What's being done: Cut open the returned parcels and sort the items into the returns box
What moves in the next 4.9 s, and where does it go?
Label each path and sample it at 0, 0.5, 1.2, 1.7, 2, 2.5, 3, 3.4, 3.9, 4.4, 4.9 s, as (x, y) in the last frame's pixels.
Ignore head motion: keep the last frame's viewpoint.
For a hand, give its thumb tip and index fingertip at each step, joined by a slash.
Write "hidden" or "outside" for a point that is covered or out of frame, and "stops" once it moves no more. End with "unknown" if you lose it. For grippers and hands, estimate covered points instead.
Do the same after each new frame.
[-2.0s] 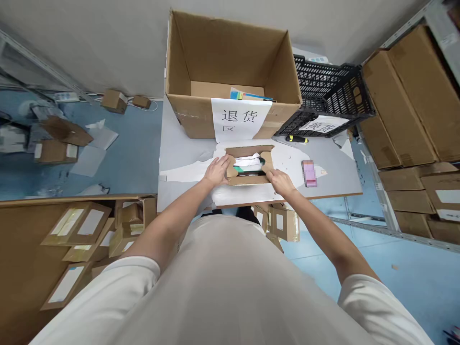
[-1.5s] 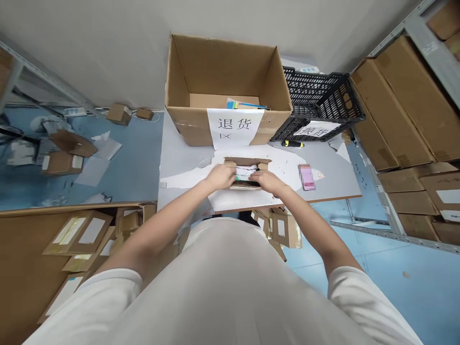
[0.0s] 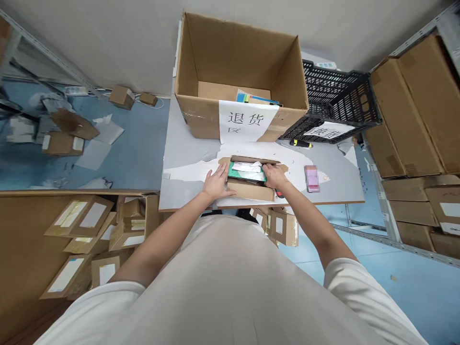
small open cardboard parcel: (251, 178) (251, 178) (250, 155) (261, 149) stops
green and white product box: (247, 172) (254, 174) (286, 176) (260, 187) (260, 190) (261, 188) (260, 188) (261, 191) stops
left hand: (236, 193)/(230, 166) (236, 194)/(229, 166) (236, 175)/(236, 158) (235, 178)/(235, 160) (257, 201)/(251, 176) (257, 199)/(252, 174) (256, 200)/(253, 173) (257, 200)/(257, 177) (257, 202)/(256, 180) (252, 190)/(251, 177) (254, 194)/(250, 179)
right hand: (267, 181)/(263, 171) (255, 183)/(257, 171) (294, 188)/(294, 165) (258, 197)/(255, 185) (259, 201)/(254, 186) (260, 194)/(255, 182) (261, 192)/(251, 183) (262, 198)/(253, 186) (270, 176)/(264, 166) (261, 198)/(256, 187) (271, 193)/(264, 191)

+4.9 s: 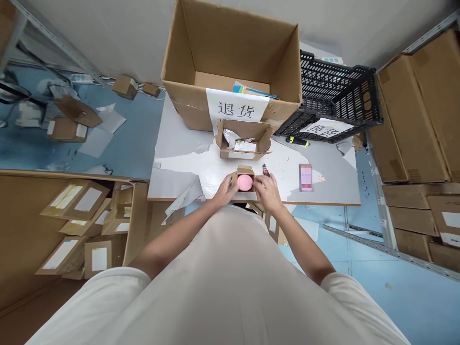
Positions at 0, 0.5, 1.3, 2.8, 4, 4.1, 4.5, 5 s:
green and white product box: (244, 183) (241, 183) (245, 179) hidden (254, 184) (254, 184) (254, 184) (247, 183)
pink thermos bottle: (245, 182) (256, 175) (282, 157) (264, 150) (262, 149) (262, 151) (263, 154) (272, 164)
left hand: (239, 188)/(237, 173) (241, 193)/(240, 177) (245, 200)/(236, 171) (243, 172)/(248, 164) (241, 175)/(245, 164) (239, 175)/(246, 166) (232, 175)/(246, 167) (250, 196)/(244, 168)
right hand: (256, 188)/(250, 186) (243, 186)/(244, 180) (321, 168)/(324, 149) (296, 119)/(285, 112) (287, 129)/(288, 115) (288, 130)/(287, 118) (288, 130)/(291, 122) (287, 161)/(302, 157)

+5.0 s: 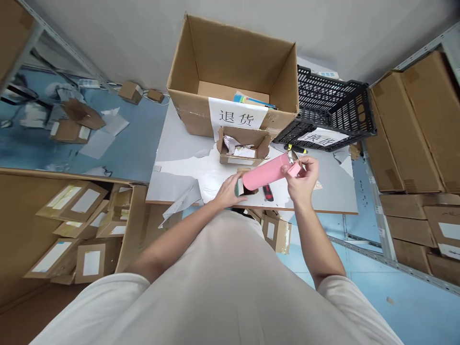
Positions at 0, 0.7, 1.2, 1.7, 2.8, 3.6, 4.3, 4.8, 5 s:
green and white product box: (245, 188) (236, 188) (236, 187) (237, 189) (242, 182) (240, 184) (242, 187) (244, 186) (268, 176)
pink thermos bottle: (270, 171) (252, 180) (242, 184) (239, 188) (244, 182) hidden hidden hidden hidden
left hand: (248, 201)/(243, 173) (244, 200)/(236, 180) (242, 198)/(235, 180) (240, 196)/(234, 181) (238, 193)/(240, 187) (237, 196)/(238, 186) (234, 198)/(238, 190) (228, 161)/(237, 153) (225, 161)/(237, 155)
right hand: (284, 168)/(298, 164) (255, 183)/(262, 164) (242, 188)/(244, 177) (236, 203)/(239, 180) (256, 182)/(252, 182) (245, 192)/(238, 183) (244, 205)/(238, 191) (246, 197)/(240, 189) (276, 189)/(276, 174)

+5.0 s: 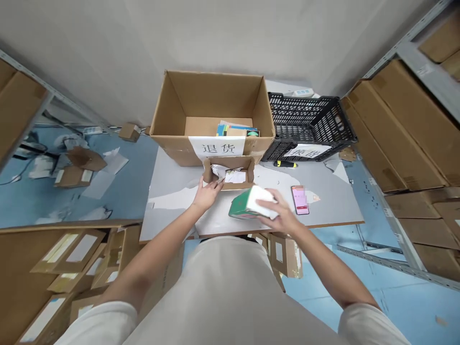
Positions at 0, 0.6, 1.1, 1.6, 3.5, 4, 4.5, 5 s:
small open cardboard parcel: (229, 174) (227, 175) (228, 175) (229, 172) (310, 275) hidden hidden hidden
green and white product box: (252, 203) (293, 118) (280, 130) (286, 129) stops
left hand: (212, 191)/(224, 182) (212, 194)/(222, 186) (215, 194)/(224, 185) (214, 198)/(202, 183) (289, 263)/(292, 246) (200, 226)/(198, 214) (100, 278)/(98, 273) unknown
right hand: (261, 217)/(257, 203) (292, 119)/(300, 111) (277, 135)/(282, 127) (256, 190)/(257, 176) unknown

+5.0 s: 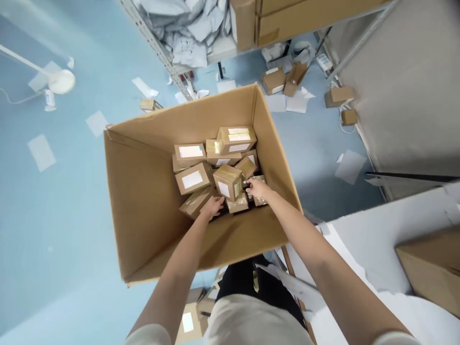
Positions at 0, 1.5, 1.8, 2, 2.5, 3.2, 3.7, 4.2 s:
yellow-taped parcel with white label: (229, 182) (224, 208) (274, 244) (387, 280) (348, 251) (362, 258) stops
right hand: (246, 193)/(245, 185) (248, 225)/(254, 199) (374, 310)/(371, 248) outside (418, 295)/(396, 267) (362, 232)/(377, 210) (244, 148)/(254, 145) (241, 143)/(248, 138)

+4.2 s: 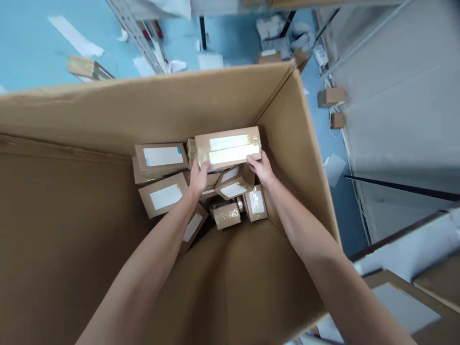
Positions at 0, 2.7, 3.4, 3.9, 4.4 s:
yellow-taped parcel with two white labels: (229, 149) hidden hidden hidden outside
clear-taped parcel with blue-marked label: (162, 158) (162, 158) (146, 158) (158, 197) hidden
left hand: (208, 162)/(205, 154) (160, 184)/(143, 177) (128, 176)/(133, 175) (154, 212)/(142, 210) outside
right hand: (250, 155)/(255, 146) (215, 207)/(217, 198) (168, 170)/(173, 154) (175, 209)/(185, 186) outside

